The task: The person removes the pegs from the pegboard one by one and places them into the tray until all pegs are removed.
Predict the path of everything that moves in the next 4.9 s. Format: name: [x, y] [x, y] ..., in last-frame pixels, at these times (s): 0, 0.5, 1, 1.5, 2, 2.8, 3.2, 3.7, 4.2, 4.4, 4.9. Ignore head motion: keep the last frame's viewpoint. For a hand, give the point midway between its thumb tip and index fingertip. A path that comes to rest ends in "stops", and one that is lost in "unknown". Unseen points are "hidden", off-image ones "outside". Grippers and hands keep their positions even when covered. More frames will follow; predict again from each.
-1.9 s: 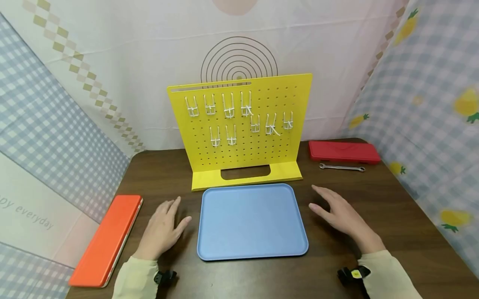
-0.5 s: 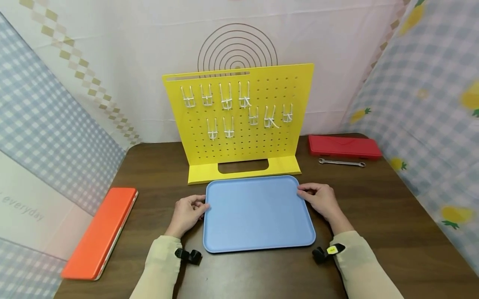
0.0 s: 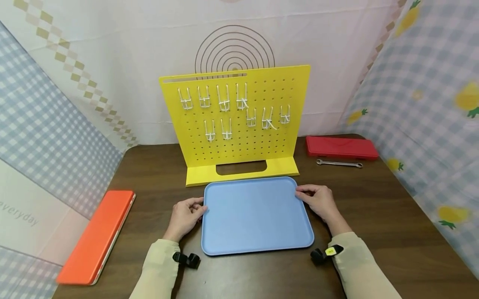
left hand: [208, 203] [208, 202] [201, 187] [189, 142] [188, 109] [192, 100] [193, 101] [193, 100] [192, 100] [192, 100] [195, 109]

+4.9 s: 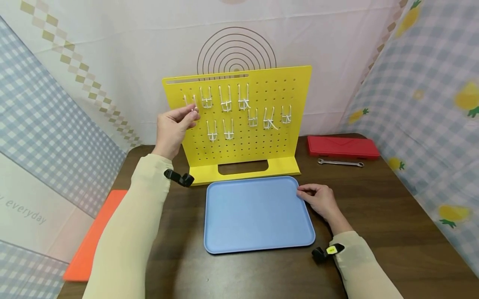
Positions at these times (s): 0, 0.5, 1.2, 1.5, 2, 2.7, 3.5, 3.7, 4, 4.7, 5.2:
white double-prong peg: [191, 105] [205, 132] [229, 168] [241, 177] [262, 180] [279, 183] stops
left hand: [198, 110] [209, 137] [229, 164] [242, 171] [264, 175] [282, 176] [283, 180] stops

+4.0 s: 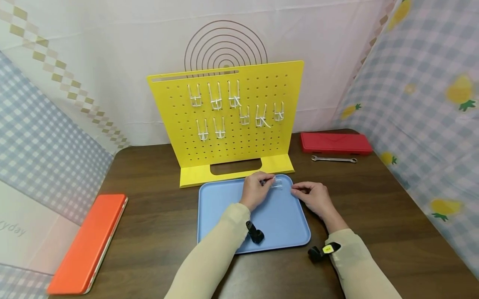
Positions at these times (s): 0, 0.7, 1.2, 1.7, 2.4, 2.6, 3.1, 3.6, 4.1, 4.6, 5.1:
left hand: [277, 178] [277, 179] [277, 179] [273, 175] [226, 144] [209, 135] [197, 115] [199, 98] stops

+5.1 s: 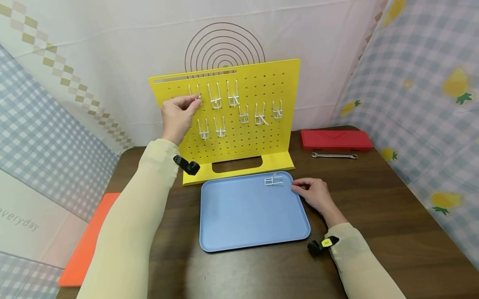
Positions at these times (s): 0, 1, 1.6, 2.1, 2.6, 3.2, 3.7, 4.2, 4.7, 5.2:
white double-prong peg: [195, 95] [195, 93] [206, 119] [212, 143] [223, 163] [246, 177] [264, 187] [271, 194] [275, 196] [276, 195]
left hand: [202, 98] [200, 97] [202, 117] [208, 138] [221, 156] [244, 169] [265, 180] [274, 186] [279, 190] [280, 191]

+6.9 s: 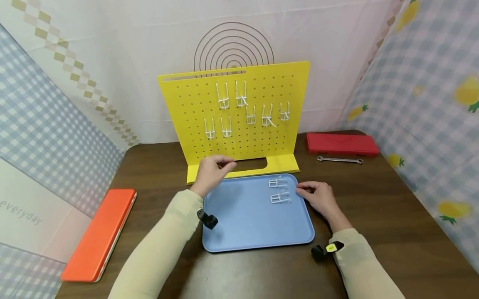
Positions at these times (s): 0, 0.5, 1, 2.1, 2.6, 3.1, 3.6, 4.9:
long white double-prong peg: [223, 98] [223, 98] [223, 98] [223, 96] [223, 97] [223, 97] [223, 96] [242, 168]
left hand: [238, 164] [225, 133] [224, 110] [230, 104] [230, 103] [230, 103] [229, 102] [237, 168]

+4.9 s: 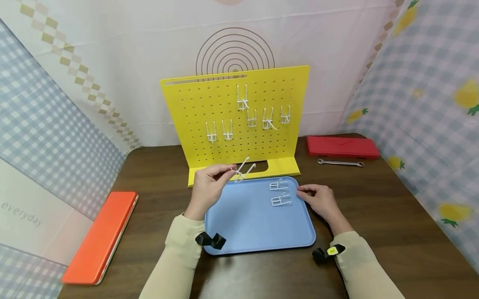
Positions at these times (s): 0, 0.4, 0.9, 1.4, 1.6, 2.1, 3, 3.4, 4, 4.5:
long white double-prong peg: [242, 170] [250, 181] [275, 203] [286, 221] stops
left hand: [238, 170] [245, 179] [271, 196] [287, 213] [288, 217] [289, 218] [288, 217] [289, 219] [277, 207] [239, 173]

